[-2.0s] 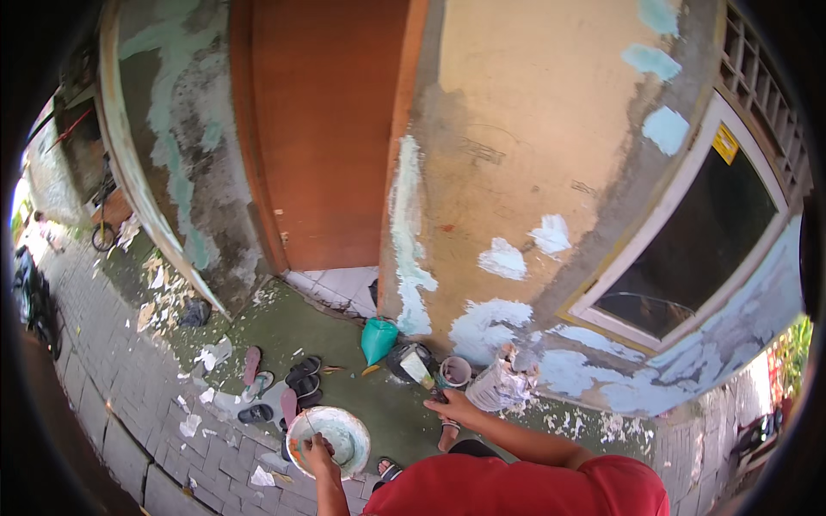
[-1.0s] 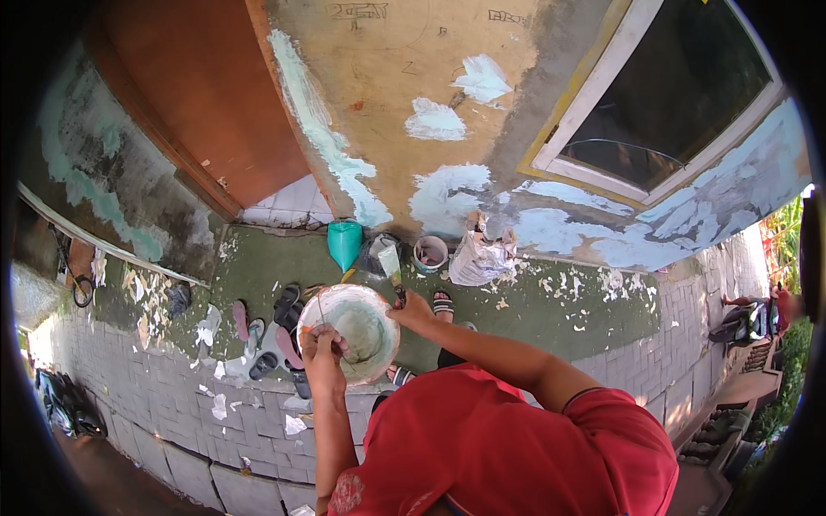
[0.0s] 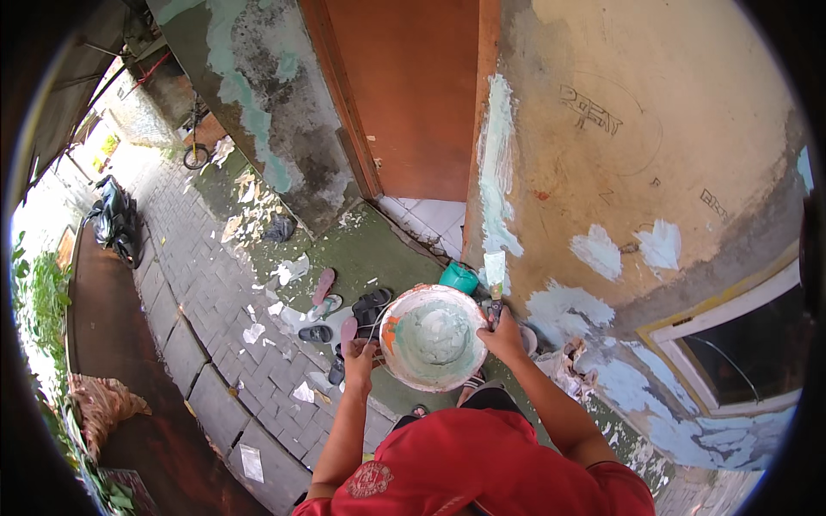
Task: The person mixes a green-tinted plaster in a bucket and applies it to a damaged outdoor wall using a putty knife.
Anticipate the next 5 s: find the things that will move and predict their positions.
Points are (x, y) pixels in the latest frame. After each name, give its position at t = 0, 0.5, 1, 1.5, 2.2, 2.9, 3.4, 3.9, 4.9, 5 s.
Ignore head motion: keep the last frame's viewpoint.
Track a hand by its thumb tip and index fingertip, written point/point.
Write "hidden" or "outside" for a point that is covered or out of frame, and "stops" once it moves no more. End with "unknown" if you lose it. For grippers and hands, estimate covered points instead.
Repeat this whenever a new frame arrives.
plaster-coated orange bucket: (434, 338) (449, 302) (452, 283) (448, 293) (430, 300) (434, 289) (443, 299) (454, 294) (459, 286) (459, 282)
black-handled putty knife: (496, 292) (506, 243) (511, 232) (498, 232) (488, 261) (459, 282) (455, 301) (461, 294) (448, 294) (452, 287)
left hand: (372, 345)/(373, 342) (391, 315)/(396, 314) (401, 295)/(406, 294) (410, 311)/(406, 315) (398, 323)/(385, 326) (395, 314)/(385, 313) (410, 318)/(398, 308) (418, 302)/(406, 297) (421, 287)/(414, 278) (425, 288)/(417, 275)
right hand: (481, 328)/(495, 315) (494, 281)/(504, 269) (496, 266)/(508, 259) (487, 265)/(497, 261) (495, 281)/(501, 277) (472, 293)/(469, 284) (463, 305)/(461, 301) (464, 302)/(462, 297) (450, 301)/(451, 294) (451, 299)/(453, 293)

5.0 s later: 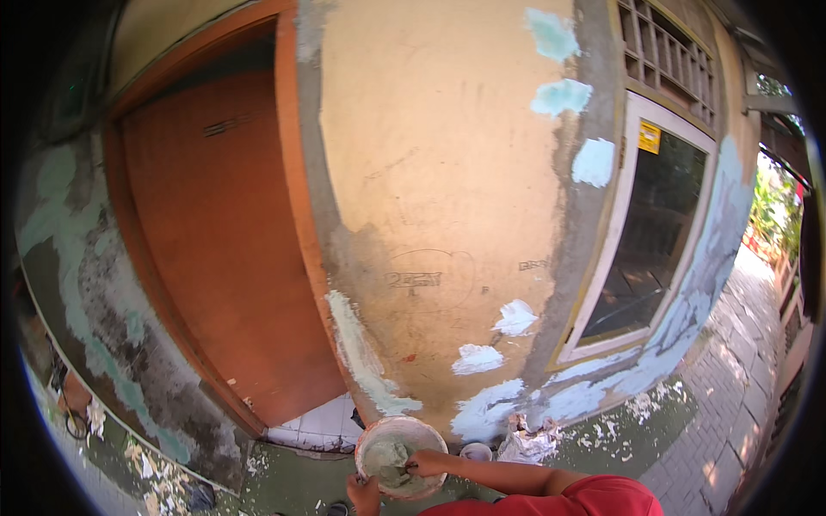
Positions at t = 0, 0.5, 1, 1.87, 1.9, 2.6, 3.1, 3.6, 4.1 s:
plaster-coated orange bucket: (401, 458) (416, 451) (429, 447) (434, 470) (435, 471) (549, 493) (659, 490) (712, 462) (718, 423)
black-handled putty knife: (403, 464) (417, 456) (421, 458) (418, 474) (419, 476) (541, 499) (647, 504) (709, 471) (717, 427)
left hand: (381, 480)/(366, 475) (387, 464)/(372, 460) (391, 460)/(384, 457) (393, 475)/(386, 472) (394, 476)/(386, 473) (512, 501)/(506, 497) (638, 489)/(637, 483) (699, 457)/(698, 453) (708, 419)/(705, 415)
right hand: (410, 472)/(407, 467) (418, 465)/(419, 468) (423, 465)/(426, 467) (422, 480)/(421, 476) (423, 480)/(422, 476) (547, 504)/(543, 500) (649, 508)/(647, 506) (710, 474)/(708, 477) (720, 429)/(717, 430)

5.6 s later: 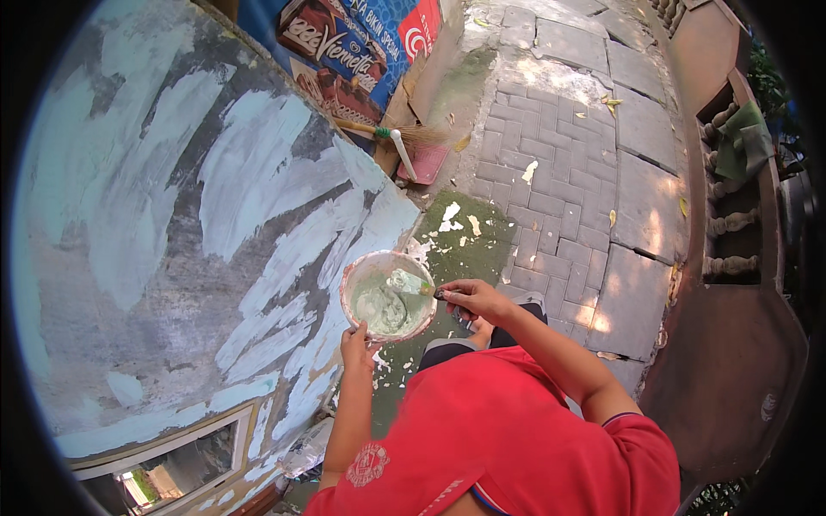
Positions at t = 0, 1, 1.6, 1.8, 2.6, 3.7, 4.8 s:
plaster-coated orange bucket: (388, 295) (398, 282) (398, 271) (398, 275) (397, 308) (351, 397) (354, 381)
black-handled putty knife: (426, 289) (420, 225) (421, 215) (422, 219) (373, 208) (178, 0) outside
left hand: (364, 320)/(362, 324) (384, 324)/(386, 320) (392, 309)/(390, 311) (395, 312)/(394, 314) (408, 338)/(400, 342) (363, 376)/(360, 373) (363, 375)/(358, 375)
right hand: (447, 292)/(440, 291) (439, 217)/(434, 223) (440, 206)/(434, 212) (439, 211)/(434, 217) (395, 191)/(389, 204) (165, 36)/(183, 13) (168, 11)/(175, 5)

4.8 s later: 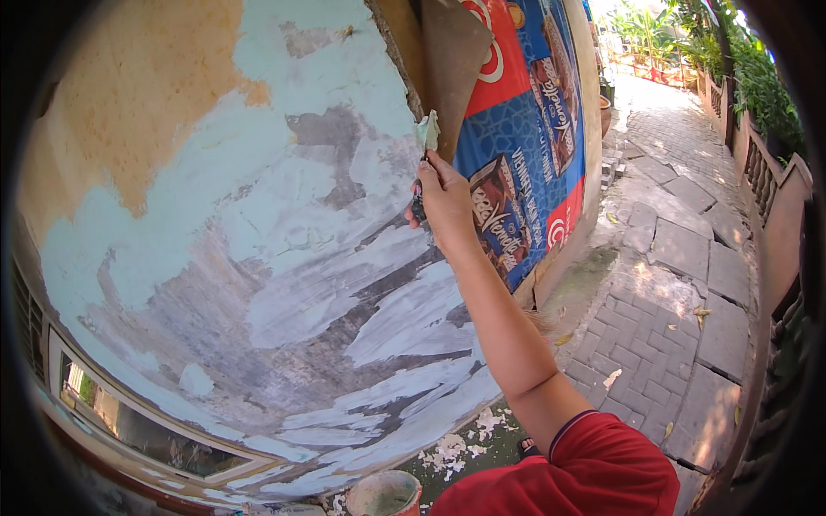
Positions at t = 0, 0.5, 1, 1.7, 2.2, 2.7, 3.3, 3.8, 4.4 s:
plaster-coated orange bucket: (385, 495) (389, 494) (394, 489) (397, 494) (394, 491) (397, 483) (398, 497) (401, 488) (402, 489)
black-handled putty knife: (426, 152) (408, 140) (394, 171) (434, 167) (429, 187) (438, 162) (435, 169) (433, 180) (434, 196)
left hand: (396, 495)/(391, 493) (395, 496)/(388, 494) (396, 500)/(388, 498) (397, 505)/(389, 504) (395, 507)/(385, 506) stops
right hand: (423, 165)/(421, 153) (393, 147)/(402, 134) (376, 200)/(395, 173) (436, 190)/(435, 176) (421, 216)/(427, 195) (438, 182)/(435, 167) (434, 192)/(434, 180) (422, 206)/(431, 191) (420, 225)/(428, 208)

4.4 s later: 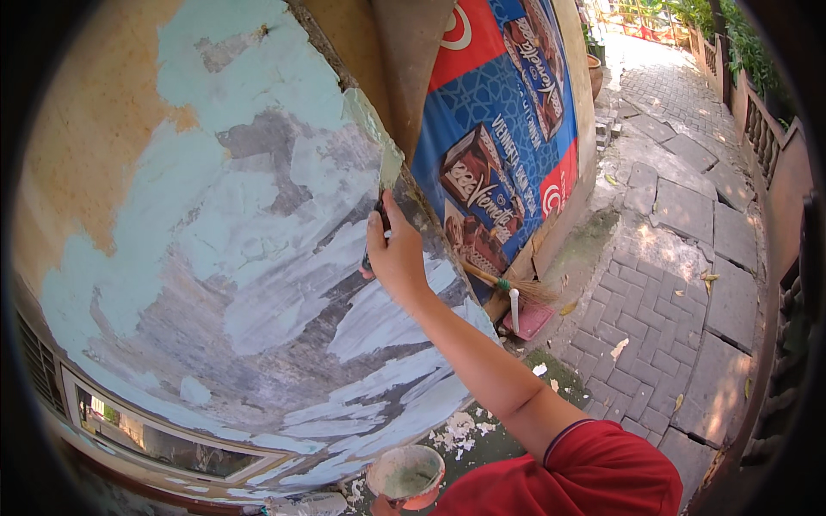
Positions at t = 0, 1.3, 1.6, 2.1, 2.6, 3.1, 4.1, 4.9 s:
black-handled putty knife: (386, 187) (394, 182) (409, 189) (399, 173) (405, 171) (390, 160) (409, 219) (416, 230)
right hand: (371, 222)/(383, 199) (399, 202)/(389, 211) (412, 205)/(401, 217) (400, 191)/(390, 201) (404, 185)/(393, 195) (389, 177)/(379, 186) (408, 238)/(395, 247) (416, 242)/(405, 254)

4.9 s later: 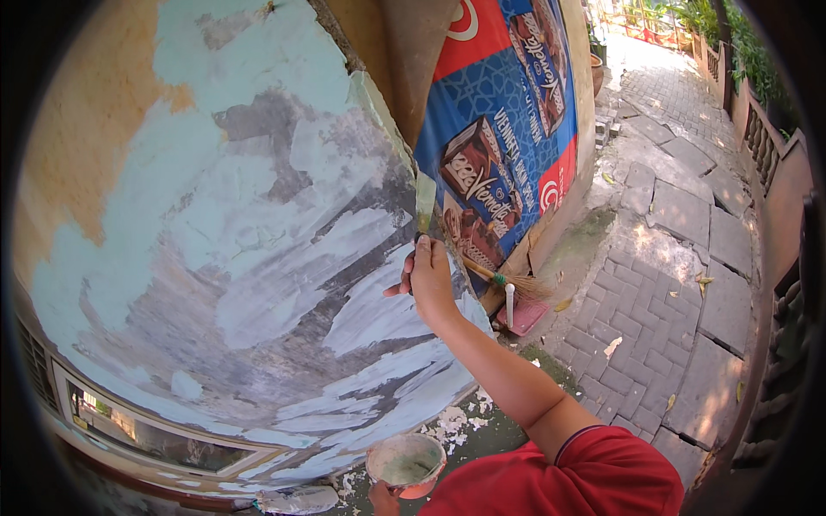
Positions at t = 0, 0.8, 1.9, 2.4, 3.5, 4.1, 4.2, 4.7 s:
plaster-coated orange bucket: (407, 464) (410, 427) (409, 423) (406, 419) (399, 435) (404, 434) (404, 434) (408, 426)
black-handled putty knife: (423, 219) (444, 396) (423, 424) (404, 436) (446, 207) (408, 191) (406, 202) (414, 182)
left hand: (386, 483)/(388, 481) (388, 454)/(390, 455) (392, 463)/(386, 463) (384, 465)/(380, 464) (382, 466)/(380, 468) (383, 467)/(381, 468) (383, 465)/(381, 466) (385, 459)/(383, 457)
right hand: (422, 231)/(411, 244) (459, 398)/(457, 389) (431, 426)/(428, 425) (416, 434)/(411, 432) (452, 244)/(452, 212) (392, 233)/(407, 201) (399, 244)/(413, 210) (403, 216)/(414, 190)

